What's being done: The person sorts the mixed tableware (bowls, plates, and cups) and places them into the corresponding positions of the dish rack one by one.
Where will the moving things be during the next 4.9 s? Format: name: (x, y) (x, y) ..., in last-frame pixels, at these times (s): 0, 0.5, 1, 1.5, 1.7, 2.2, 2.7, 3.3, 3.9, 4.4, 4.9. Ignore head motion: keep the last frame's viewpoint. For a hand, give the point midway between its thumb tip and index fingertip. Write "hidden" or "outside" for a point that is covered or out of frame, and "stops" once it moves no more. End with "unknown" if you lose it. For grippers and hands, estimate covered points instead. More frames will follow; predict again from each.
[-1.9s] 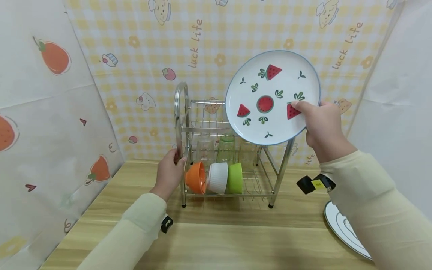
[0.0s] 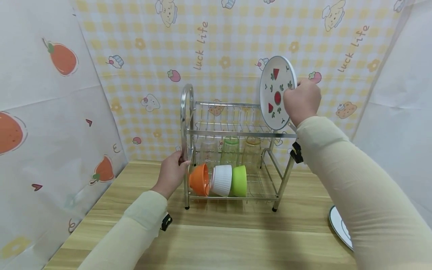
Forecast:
white plate with watermelon pattern: (278, 94) (277, 98) (274, 101) (273, 102) (273, 103) (273, 103) (273, 103) (274, 103) (275, 104) (277, 104) (279, 105)
right hand: (289, 90) (286, 95) (281, 98) (280, 100) (279, 102) (279, 103) (280, 102) (282, 102) (281, 104) (287, 102) (286, 103)

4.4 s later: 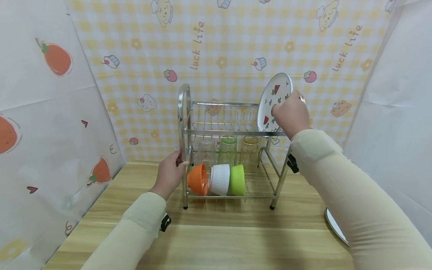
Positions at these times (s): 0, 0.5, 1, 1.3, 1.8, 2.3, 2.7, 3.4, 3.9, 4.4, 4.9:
left hand: (184, 161) (184, 162) (184, 160) (184, 160) (184, 161) (185, 162) (183, 165) (181, 179) (191, 194) (203, 204) (211, 212)
right hand: (283, 101) (282, 102) (280, 111) (281, 120) (283, 148) (284, 170) (289, 181) (290, 194) (293, 200) (303, 201) (322, 205)

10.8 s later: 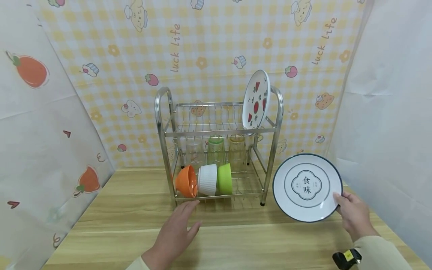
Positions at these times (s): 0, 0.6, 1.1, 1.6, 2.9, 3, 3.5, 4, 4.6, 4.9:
white dark-rimmed plate with Chinese characters: (307, 187) (293, 184) (274, 183) (252, 184) (228, 183) (227, 182) (226, 181) (224, 177) stops
left hand: (197, 214) (196, 210) (199, 207) (205, 203) (196, 196) (196, 196) (193, 196) (192, 191) stops
right hand: (337, 192) (323, 186) (304, 182) (281, 181) (258, 179) (258, 178) (255, 178) (246, 176) stops

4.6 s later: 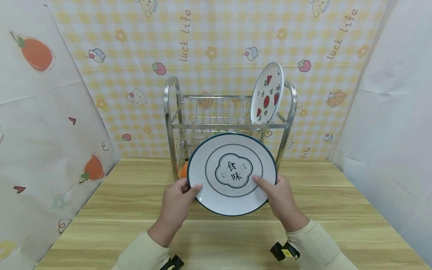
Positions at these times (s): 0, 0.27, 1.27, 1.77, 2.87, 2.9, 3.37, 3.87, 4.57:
white dark-rimmed plate with Chinese characters: (233, 173) (234, 172) (236, 166) (246, 154) (258, 104) (258, 102) (260, 81) (259, 70) (255, 72)
left hand: (199, 185) (199, 185) (191, 177) (170, 160) (170, 149) (170, 149) (173, 150) (175, 154) (175, 154)
right hand: (252, 174) (253, 174) (255, 169) (267, 154) (279, 107) (280, 105) (280, 86) (277, 74) (267, 73)

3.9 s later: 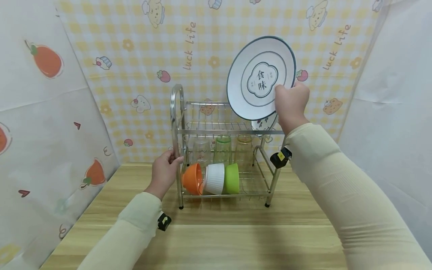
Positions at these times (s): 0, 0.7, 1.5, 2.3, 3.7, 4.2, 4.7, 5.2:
white dark-rimmed plate with Chinese characters: (261, 79) (256, 81) (251, 93) (250, 100) (249, 102) (250, 101) stops
right hand: (278, 82) (268, 81) (258, 92) (256, 100) (254, 104) (253, 105) (254, 108) (256, 104)

